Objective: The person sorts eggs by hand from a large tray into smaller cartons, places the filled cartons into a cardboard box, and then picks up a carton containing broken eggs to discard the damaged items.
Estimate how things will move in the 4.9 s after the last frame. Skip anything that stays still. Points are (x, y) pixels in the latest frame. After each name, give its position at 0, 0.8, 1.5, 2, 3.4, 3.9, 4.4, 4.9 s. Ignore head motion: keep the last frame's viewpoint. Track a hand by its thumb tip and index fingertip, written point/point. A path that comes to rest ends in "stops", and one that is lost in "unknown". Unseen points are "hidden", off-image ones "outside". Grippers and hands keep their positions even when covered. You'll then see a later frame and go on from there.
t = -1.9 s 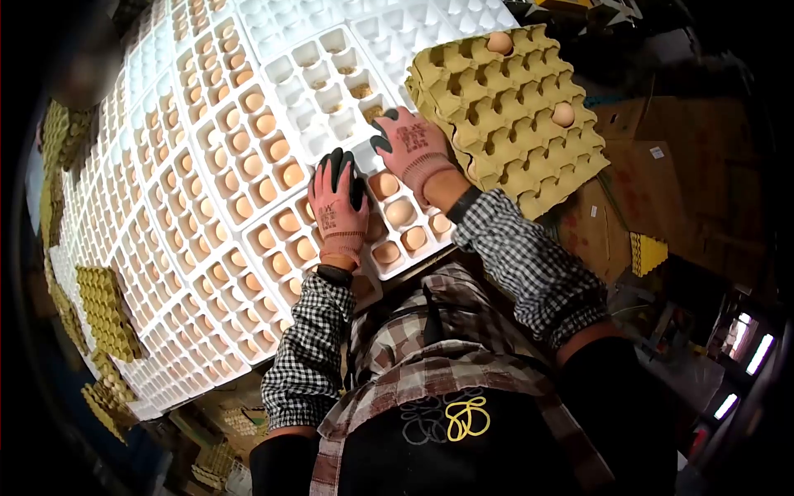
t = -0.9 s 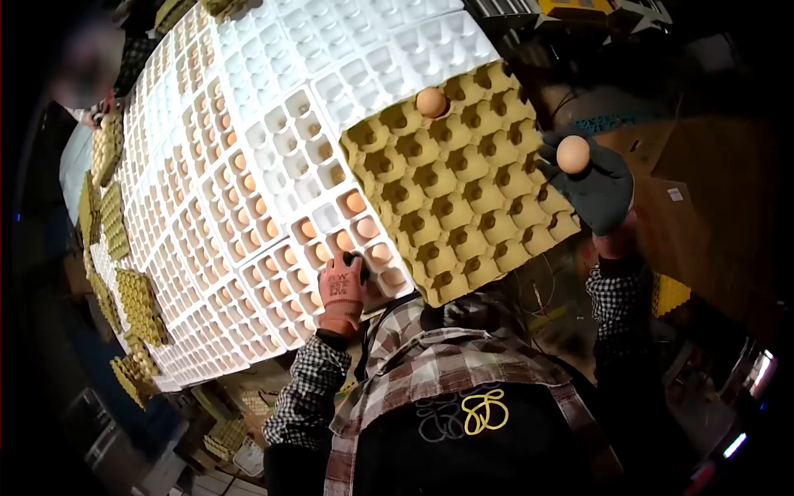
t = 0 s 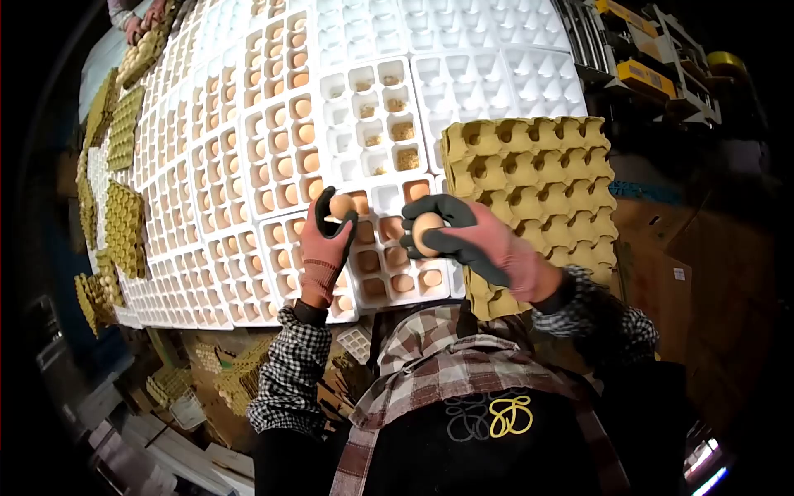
yellow pulp egg tray: (531, 205) (529, 194) (204, 194) stops
brown egg: (341, 207) (345, 169) (345, 169) (345, 169) hidden hidden hidden hidden
handful of eggs: hidden hidden (477, 291) (469, 219) hidden hidden hidden hidden
handful of eggs: hidden hidden (558, 267) (517, 210) hidden hidden hidden hidden
handful of eggs: hidden hidden hidden hidden hidden (457, 184) (470, 122) (424, 145)
handful of eggs: hidden hidden hidden hidden hidden (529, 185) (593, 149) (561, 150)
left hand: (350, 217)/(332, 192) (484, 259)/(434, 203) (470, 296)/(487, 277) (468, 243)/(480, 216) (358, 149)/(351, 119) (463, 194)/(456, 164) (481, 155)/(494, 129) (383, 121)/(441, 109)
right hand: (430, 236)/(413, 211) (600, 211)/(618, 187) (535, 274)/(534, 252) (515, 236)/(514, 216) (388, 115)/(388, 86) (525, 193)/(528, 166) (604, 140)/(582, 124) (578, 136)/(547, 124)

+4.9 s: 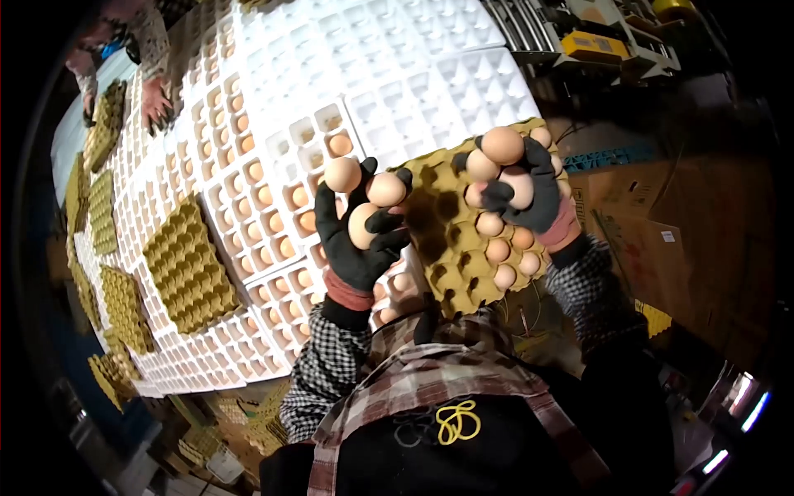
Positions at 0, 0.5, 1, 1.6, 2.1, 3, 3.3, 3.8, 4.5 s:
yellow pulp egg tray: (478, 217) (478, 217) (478, 217) (478, 217) (489, 218) (301, 260) stops
handful of eggs: (365, 196) (289, 164) (291, 155) (293, 147) (293, 147) hidden hidden hidden hidden
handful of eggs: (501, 166) (389, 174) (323, 118) hidden hidden hidden hidden hidden hidden
handful of eggs: hidden hidden hidden hidden hidden (310, 319) (278, 342) (291, 283) (325, 330)
handful of eggs: hidden hidden hidden hidden hidden (383, 288) (381, 288) (396, 302) (398, 267)
left hand: (318, 186)/(368, 161) (309, 179)/(287, 156) (290, 158)/(281, 131) (315, 193)/(294, 169) (447, 247)/(407, 225) (312, 340)/(297, 317) (297, 347)/(284, 327) (311, 311)/(308, 285) (307, 339)/(320, 310)
right hand: (516, 146)/(481, 143) (391, 175)/(384, 157) (321, 150)/(316, 121) (429, 61)/(431, 30) (557, 193)/(547, 174) (394, 306)/(372, 289) (393, 304)/(378, 276) (384, 316)/(370, 295) (401, 264)/(386, 256)

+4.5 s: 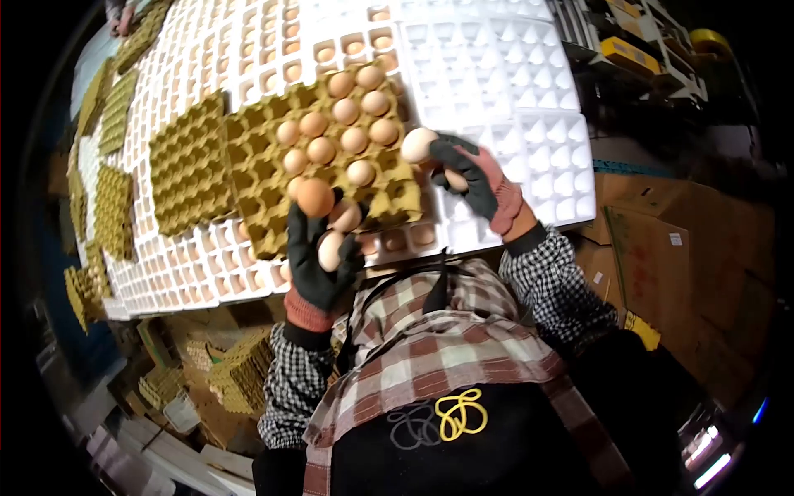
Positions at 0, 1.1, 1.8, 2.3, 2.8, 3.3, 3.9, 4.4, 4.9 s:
handful of eggs: (330, 219) (465, 217) hidden hidden hidden hidden hidden hidden hidden
handful of eggs: (432, 156) (509, 202) hidden hidden hidden hidden hidden hidden hidden
handful of eggs: hidden hidden (234, 193) (278, 124) (324, 187) (470, 164) (472, 135) hidden hidden
handful of eggs: hidden hidden (310, 128) (345, 121) (430, 175) (522, 169) (491, 156) hidden hidden
handful of eggs: hidden hidden hidden hidden hidden hidden hidden (336, 111) (333, 73)
handful of eggs: hidden hidden hidden hidden hidden hidden hidden (426, 114) (375, 59)
left hand: (310, 217)/(333, 191) (412, 244)/(418, 216) (252, 198)/(245, 172) (274, 148)/(278, 113) (286, 176)/(328, 157) (481, 186)/(477, 158) (452, 186)/(463, 157) (326, 130)/(326, 92) (337, 102)/(343, 73)
right hand: (436, 150)/(420, 145) (501, 236)/(499, 203) (323, 167)/(315, 142) (365, 149)/(354, 124) (449, 144)/(413, 160) (512, 189)/(522, 162) (488, 155)/(490, 126) (405, 97)/(396, 92) (382, 71)/(372, 46)

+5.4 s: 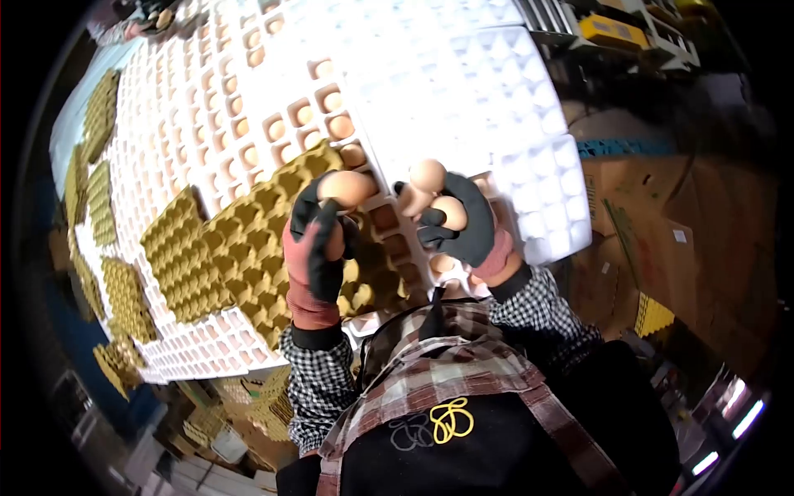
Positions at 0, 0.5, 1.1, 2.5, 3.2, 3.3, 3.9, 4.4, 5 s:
yellow pulp egg tray: (298, 246) (298, 246) (277, 257) (181, 258) stops
handful of eggs: (342, 206) (432, 130) (405, 150) (405, 150) (405, 150) (405, 150) hidden hidden hidden
handful of eggs: (431, 196) (471, 153) (446, 149) (446, 149) (446, 149) (446, 149) hidden hidden hidden
handful of eggs: hidden hidden hidden (270, 305) (295, 317) (296, 315) (382, 84) (380, 91) (380, 91)
handful of eggs: hidden hidden hidden (311, 355) (320, 353) (350, 320) (449, 82) (415, 65) (397, 120)
left hand: (333, 212)/(323, 182) (436, 144)/(433, 110) (353, 270)/(304, 236) (278, 333)/(262, 313) (300, 336)/(289, 314) (308, 336)/(288, 308) (398, 94)/(389, 66) (369, 161)/(354, 125) (322, 296)/(306, 269)
right hand: (447, 177)/(422, 166) (458, 161)/(460, 132) (444, 141)/(442, 113) (331, 329)/(323, 312) (366, 290)/(337, 290) (389, 254)/(355, 268) (439, 110)/(441, 83) (414, 91)/(417, 62) (392, 283)/(384, 266)

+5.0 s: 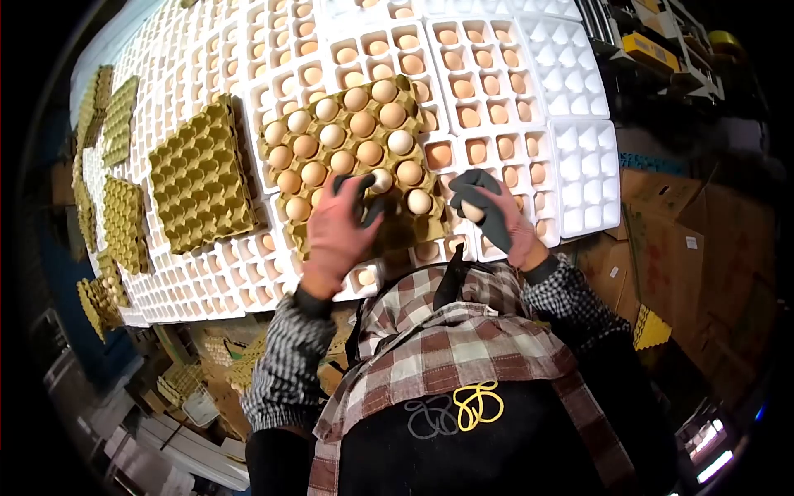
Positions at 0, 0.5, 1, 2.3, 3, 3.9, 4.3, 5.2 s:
handful of eggs: (375, 184) (349, 192) (357, 144) (340, 1) hidden hidden hidden hidden
handful of eggs: (471, 210) (449, 196) (426, 157) (447, 8) (453, 9) (453, 9) (453, 9) hidden
handful of eggs: hidden hidden hidden hidden (282, 113) (335, 77) (394, 38) hidden
handful of eggs: hidden hidden hidden hidden (439, 107) (437, 63) (492, 46) hidden
left hand: (372, 215)/(362, 181) (364, 208)/(338, 152) (355, 158)/(351, 131) (342, 20)/outside (304, 116)/(299, 90) (318, 68)/(345, 61) (383, 22)/(406, 25) outside
right hand: (462, 203)/(453, 187) (456, 189)/(436, 173) (432, 165)/(425, 145) (449, 3)/outside (427, 93)/(418, 91) (455, 47)/(429, 47) (504, 36)/(494, 34) outside

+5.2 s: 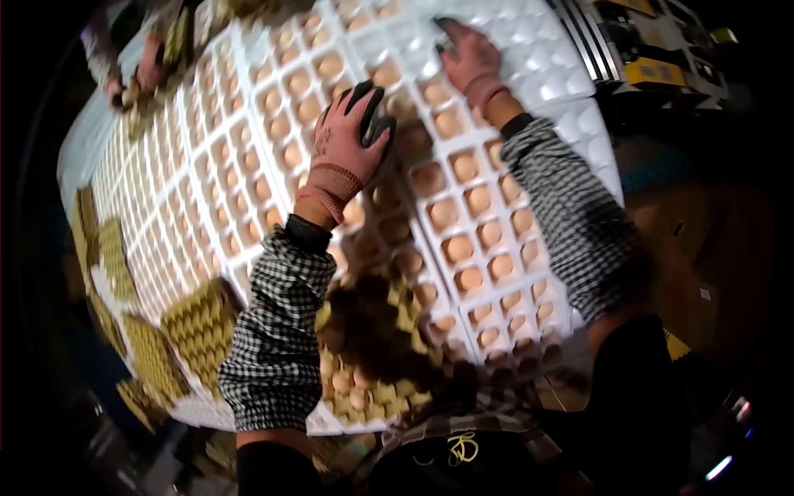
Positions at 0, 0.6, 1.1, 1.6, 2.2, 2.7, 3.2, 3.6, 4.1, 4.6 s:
handful of eggs: hidden (347, 413) (291, 385) (274, 399) (554, 320) (596, 192) (565, 225) stops
handful of eggs: hidden (360, 387) (352, 403) (337, 402) (629, 275) (632, 198) (602, 203) stops
handful of eggs: hidden hidden hidden hidden hidden hidden hidden (270, 380) (246, 334) (258, 381)
handful of eggs: hidden hidden hidden hidden hidden hidden hidden (332, 346) (313, 354) (314, 372)
left hand: (384, 134)/(373, 95) (348, 424)/(332, 410) (302, 398)/(285, 383) (263, 410)/(277, 395) (557, 334)/(553, 309) (596, 210)/(598, 176) (383, 380)/(363, 370) (276, 386)/(264, 369) (266, 353)/(253, 331) (278, 389)/(249, 369)
right hand: (438, 53)/(442, 29) (374, 395)/(351, 383) (343, 402)/(334, 386) (344, 404)/(330, 386) (612, 284)/(630, 262) (618, 199)/(627, 172) (558, 255)/(574, 218) (361, 379)/(340, 363) (301, 351)/(295, 338) (303, 363)/(292, 351)

